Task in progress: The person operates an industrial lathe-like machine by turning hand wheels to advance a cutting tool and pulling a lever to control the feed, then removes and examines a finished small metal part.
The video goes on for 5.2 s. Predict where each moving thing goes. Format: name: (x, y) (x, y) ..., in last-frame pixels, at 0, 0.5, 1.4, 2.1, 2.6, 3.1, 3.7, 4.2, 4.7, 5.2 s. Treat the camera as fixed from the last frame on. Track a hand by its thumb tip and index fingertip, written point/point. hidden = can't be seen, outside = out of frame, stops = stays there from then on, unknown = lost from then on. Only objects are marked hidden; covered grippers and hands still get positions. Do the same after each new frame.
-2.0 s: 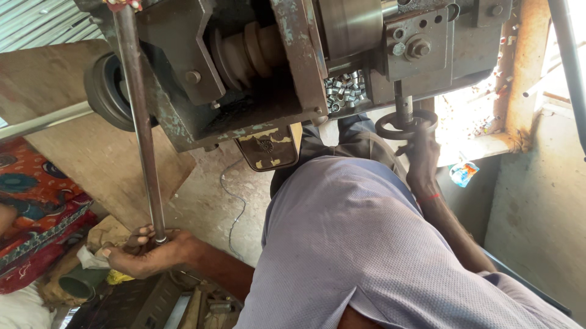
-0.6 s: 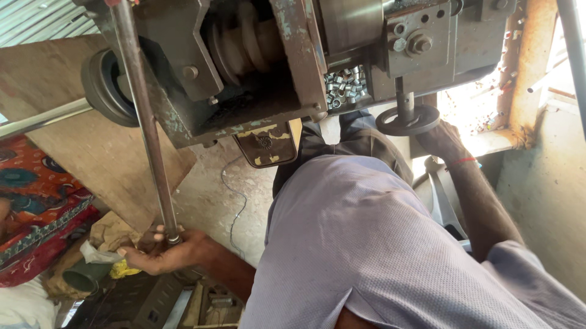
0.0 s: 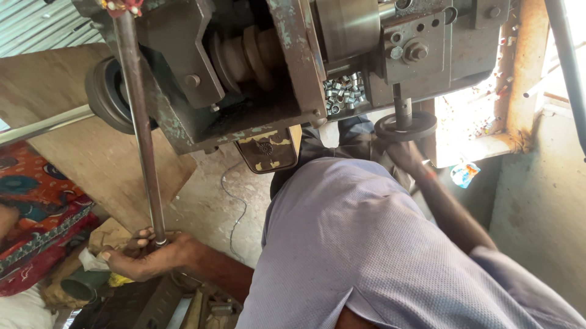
long steel lever: (143, 128) (143, 130) (138, 130) (146, 128) (144, 130) (141, 131) (141, 131) (142, 131) (157, 132) (142, 131)
left hand: (105, 260)/(116, 244) (105, 259)/(117, 244) (108, 262)/(115, 244) (114, 260)/(117, 241) (110, 263)/(108, 242) (107, 262)/(110, 243) (107, 260)/(112, 242) (109, 261)/(112, 240) (170, 238)/(142, 259) (107, 262)/(109, 241)
right hand: (384, 127)/(384, 127) (441, 119)/(413, 117) (383, 149)/(378, 143) (365, 128)/(366, 126) (417, 129)/(406, 116) (437, 126)/(408, 136) (455, 118)/(420, 140) (417, 119)/(410, 127) (391, 122)/(394, 113) (415, 124)/(404, 116)

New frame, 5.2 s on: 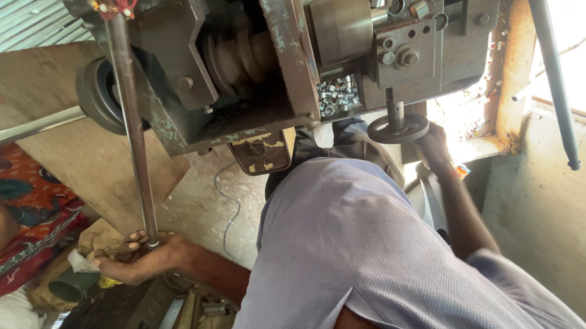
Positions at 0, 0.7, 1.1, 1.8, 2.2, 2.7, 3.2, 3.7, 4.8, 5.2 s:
long steel lever: (135, 131) (135, 133) (133, 132) (130, 131) (135, 129) (140, 123) (160, 122) (159, 117) (170, 117) (176, 123)
left hand: (98, 264)/(99, 243) (97, 263)/(96, 244) (95, 263)/(96, 245) (97, 264)/(95, 244) (101, 256)/(105, 239) (112, 243)/(125, 231) (163, 231)/(183, 225) (166, 226)/(181, 221) (174, 214)/(181, 206) (175, 214)/(184, 206)
right hand: (407, 126)/(397, 118) (424, 129)/(393, 130) (437, 128)/(400, 136) (447, 122)/(412, 146) (368, 128)/(374, 127) (368, 130)/(373, 127) (375, 117)/(373, 104) (381, 120)/(380, 109) (410, 16)/outside outside

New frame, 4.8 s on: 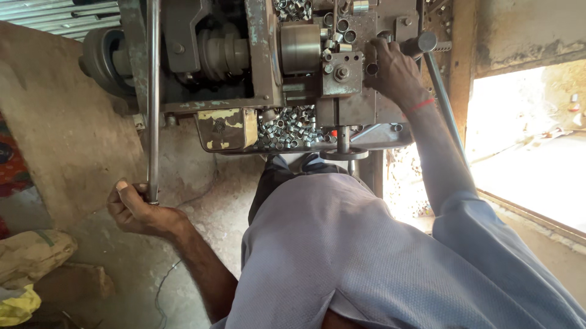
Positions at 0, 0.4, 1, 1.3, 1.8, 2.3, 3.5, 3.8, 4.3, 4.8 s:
long steel lever: (153, 99) (156, 102) (160, 110) (163, 114) (165, 119) (166, 119) (145, 112) (139, 108) (135, 108) (141, 117)
short metal tube piece: hidden hidden hidden hidden hidden hidden (366, 117) (354, 128) (346, 132) (319, 135)
right hand: (361, 78)/(368, 33) (349, 33)/(336, 11) (331, 37)/(323, 19) (322, 38)/(313, 25) (359, 1)/outside unknown

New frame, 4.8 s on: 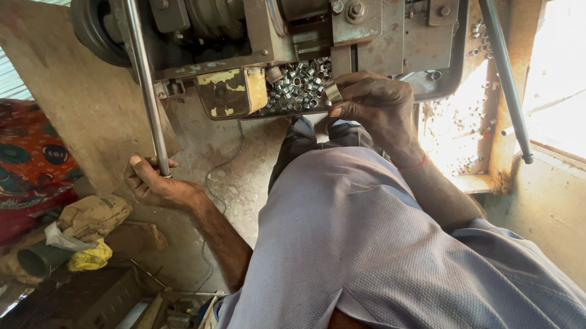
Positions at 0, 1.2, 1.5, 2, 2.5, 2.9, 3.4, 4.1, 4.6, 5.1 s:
long steel lever: (147, 87) (153, 95) (153, 96) (154, 96) (152, 95) (157, 80) (169, 57) (178, 55) (165, 68) (168, 67)
short metal tube piece: (333, 92) (326, 88) (329, 88) (327, 94) (328, 93) (311, 104) hidden hidden hidden hidden
left hand: (133, 159)/(148, 163) (134, 163)/(148, 164) (134, 164)/(147, 164) (135, 164)/(146, 163) (132, 164)/(144, 161) (140, 163)/(149, 162) (165, 170)/(163, 162) (182, 173)/(197, 168) (122, 193)/(128, 160) (157, 171)/(150, 158)
right hand: (333, 112)/(338, 100) (320, 99)/(346, 80) (319, 100)/(328, 77) (328, 115)/(331, 81) (328, 117)/(324, 88) (308, 120)/(311, 108) (351, 158)/(357, 164) (363, 111)/(379, 87) (347, 110)/(361, 99) (339, 116)/(354, 105)

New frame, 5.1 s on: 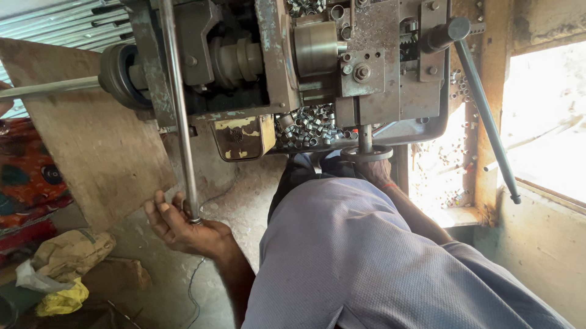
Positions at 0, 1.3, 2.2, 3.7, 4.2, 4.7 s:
long steel lever: (180, 110) (180, 116) (149, 116) (131, 130) (132, 134) (132, 135)
metal hand wheel: (366, 153) (366, 153) (368, 158) (369, 167) stops
left hand: (163, 209)/(155, 196) (168, 210)/(158, 198) (82, 233)/(84, 215) (58, 233)/(62, 223) (65, 240)/(56, 230) (67, 236)/(50, 229)
right hand: (337, 154)/(350, 143) (337, 150)/(344, 147) (335, 153)/(353, 140) (375, 183)/(370, 182) (361, 178)/(355, 184) (402, 175)/(373, 181)

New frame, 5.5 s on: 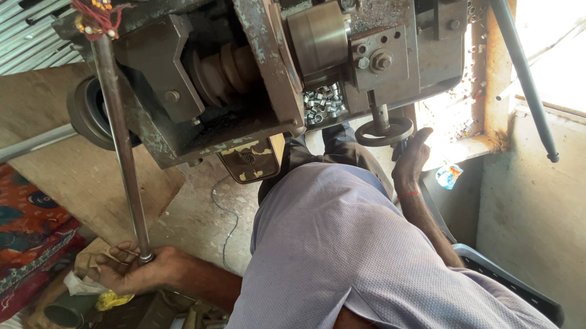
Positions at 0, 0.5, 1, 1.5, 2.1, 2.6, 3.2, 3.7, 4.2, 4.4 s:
left hand: (103, 273)/(85, 269) (96, 281)/(92, 262) (108, 282)/(101, 262) (95, 283)/(94, 263) (97, 278)/(93, 264) (98, 278)/(96, 266) (103, 276)/(88, 264) (91, 278)/(91, 264) (97, 278)/(91, 263) (92, 278)/(86, 262)
right hand: (434, 128)/(395, 141) (367, 132)/(369, 132) (376, 132)/(376, 121) (372, 142)/(368, 135) (409, 133)/(383, 151) (426, 132)/(394, 151) (407, 128)/(389, 148) (376, 137)/(371, 141) (354, 136)/(357, 126) (382, 136)/(382, 122)

